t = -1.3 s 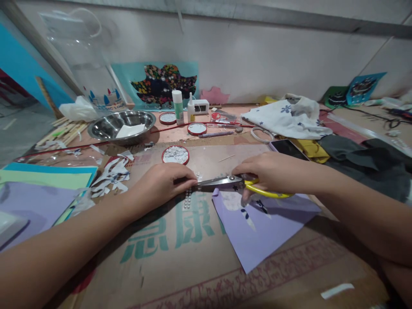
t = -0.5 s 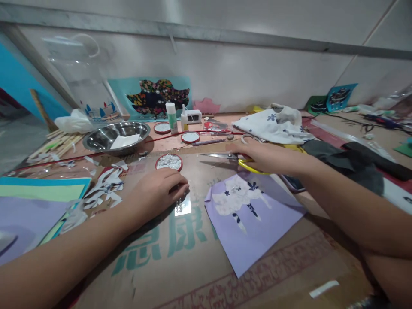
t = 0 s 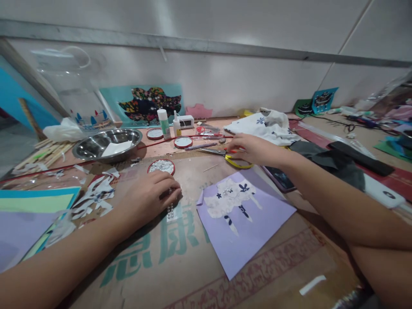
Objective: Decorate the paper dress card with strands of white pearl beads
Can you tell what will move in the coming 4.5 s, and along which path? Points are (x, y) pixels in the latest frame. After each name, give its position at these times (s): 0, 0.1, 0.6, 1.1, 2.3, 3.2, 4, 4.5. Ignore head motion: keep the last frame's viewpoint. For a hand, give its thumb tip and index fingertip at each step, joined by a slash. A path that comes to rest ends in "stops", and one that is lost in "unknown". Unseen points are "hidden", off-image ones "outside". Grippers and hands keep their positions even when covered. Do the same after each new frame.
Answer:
clear sheet of white pearl beads: (173, 211) (172, 212) (174, 212) (175, 212) (174, 209) (171, 200) hidden hidden
purple card with floral fabric cutout: (243, 216) (243, 216) (243, 216) (243, 216) (241, 215) (226, 224) stops
left hand: (181, 189)/(177, 191) (181, 189)/(178, 191) (181, 189)/(180, 192) (181, 188)/(180, 192) (181, 190)/(180, 191) (187, 194)/(186, 197) (195, 207)/(192, 198) (197, 217)/(201, 207)
right hand: (230, 156)/(225, 154) (227, 159)/(222, 159) (215, 165)/(213, 168) (188, 142)/(189, 139) (244, 179)/(233, 173) (206, 185)/(208, 187) (197, 197)/(194, 198) (222, 183)/(220, 185)

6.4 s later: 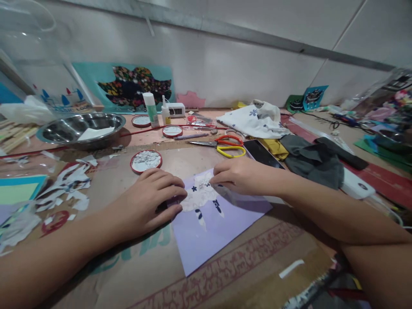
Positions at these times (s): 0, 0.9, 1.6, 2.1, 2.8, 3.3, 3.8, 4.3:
clear sheet of white pearl beads: hidden hidden (156, 200) (177, 204) (186, 202) (188, 202) (192, 208) (187, 210)
left hand: (181, 204)/(187, 198) (178, 198)/(185, 195) (153, 194)/(163, 188) (167, 187)/(176, 178) (177, 186)/(171, 178) (179, 191)/(183, 181) (185, 202)/(186, 205) (180, 196)/(180, 209)
right hand: (219, 181)/(213, 188) (218, 179)/(214, 186) (218, 179)/(214, 184) (189, 193)/(185, 195) (187, 195)/(186, 195) (191, 195)/(183, 194) (193, 188)/(187, 183) (190, 197)/(184, 193)

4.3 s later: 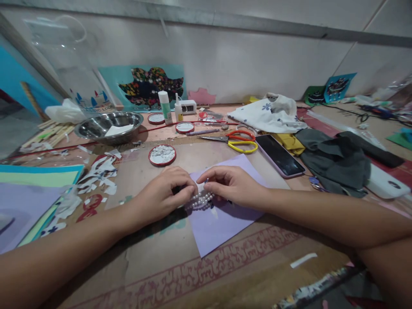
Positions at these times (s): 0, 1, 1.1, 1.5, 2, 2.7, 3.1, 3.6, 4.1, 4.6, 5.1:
clear sheet of white pearl beads: (201, 199) (202, 183) (203, 184) (197, 176) (201, 157) (201, 172) (197, 172) (197, 172) (195, 174) (189, 181) (187, 183)
left hand: (194, 186)/(194, 198) (193, 177)/(192, 167) (193, 177)/(193, 169) (191, 180)/(196, 161) (185, 163)/(188, 152) (193, 167)/(196, 164) (194, 168)/(191, 165) (192, 167)/(193, 164) (191, 165)/(191, 165) (189, 170)/(188, 172) (187, 171)/(189, 175)
right hand: (203, 187)/(197, 183) (206, 172)/(202, 169) (206, 172)/(202, 168) (202, 170)/(197, 169) (201, 152)/(206, 155) (197, 167)/(198, 167) (195, 172)/(196, 167) (197, 169)/(193, 167) (196, 173)/(191, 166) (202, 178)/(192, 172) (198, 196)/(194, 199)

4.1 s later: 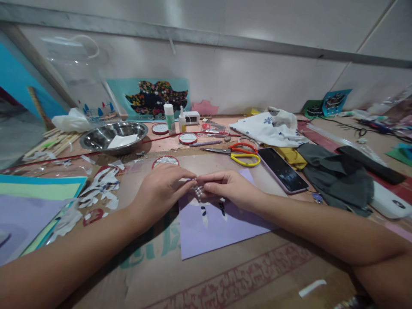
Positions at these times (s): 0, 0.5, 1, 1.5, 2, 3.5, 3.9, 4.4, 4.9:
red and yellow scissors: (230, 152) (230, 152) (230, 152) (230, 152) (230, 152) (231, 170) (228, 176) (227, 178) (239, 156)
clear sheet of white pearl beads: (198, 190) (192, 196) stops
left hand: (195, 180)/(195, 179) (192, 184)/(191, 186) (191, 185)/(192, 189) (192, 183)/(193, 184) (191, 179)/(191, 182) stops
right hand: (200, 189)/(195, 180) (205, 194)/(196, 187) (202, 213)/(197, 216) (203, 214)/(198, 220) (205, 212)/(199, 217) (237, 180)/(229, 173) (237, 180)/(228, 179) (237, 179)/(227, 181) (240, 166)/(230, 157)

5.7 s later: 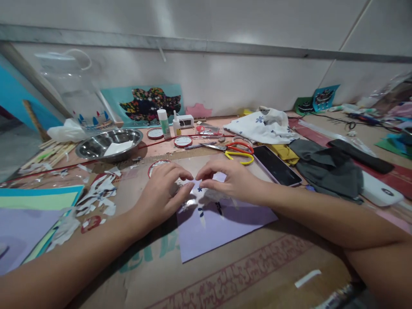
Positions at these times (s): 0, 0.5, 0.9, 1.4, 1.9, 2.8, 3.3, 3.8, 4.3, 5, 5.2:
left hand: (191, 182)/(191, 181) (197, 190)/(196, 186) (200, 200)/(200, 199) (197, 197)/(199, 199) (197, 196)/(200, 199) (197, 196)/(199, 198) (182, 183)/(185, 182) (188, 195)/(186, 189) (189, 192)/(191, 189) (183, 182)/(190, 179) (188, 178)/(193, 170)
right hand: (197, 186)/(197, 185) (202, 180)/(200, 182) (218, 179)/(216, 183) (218, 181)/(216, 185) (218, 180)/(217, 186) (222, 180)/(216, 186) (222, 177)/(213, 179) (217, 206)/(209, 203) (213, 226)/(200, 214) (214, 226)/(198, 211) (215, 203)/(210, 200)

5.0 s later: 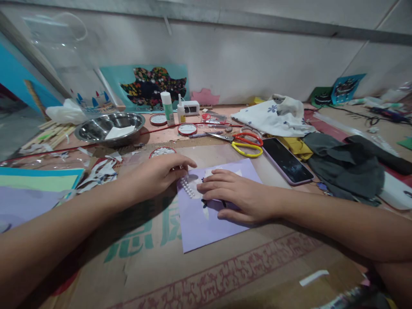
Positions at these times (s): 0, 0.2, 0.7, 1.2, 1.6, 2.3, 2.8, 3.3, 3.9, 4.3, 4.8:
clear sheet of white pearl beads: (191, 185) (198, 187) (199, 183) (202, 178) (199, 168) (197, 169) (199, 167) (197, 166) (197, 177) (198, 182) (196, 185)
left hand: (187, 171)/(193, 169) (192, 167)/(198, 160) (194, 166)/(197, 155) (197, 173)/(200, 167) (193, 165)/(191, 149) (198, 165)/(192, 174) (174, 142)/(173, 156) (176, 147)/(174, 145) (195, 170)/(196, 167) (197, 175)/(199, 169) (195, 174)/(195, 173)
right hand: (218, 218)/(202, 202) (221, 195)/(215, 192) (200, 178)/(198, 179) (205, 172)/(200, 173) (207, 168)/(198, 165) (203, 171)/(200, 168) (205, 168)/(205, 166) (204, 169)/(202, 166) (202, 177)/(193, 175) (203, 175)/(197, 178) (201, 180)/(192, 179)

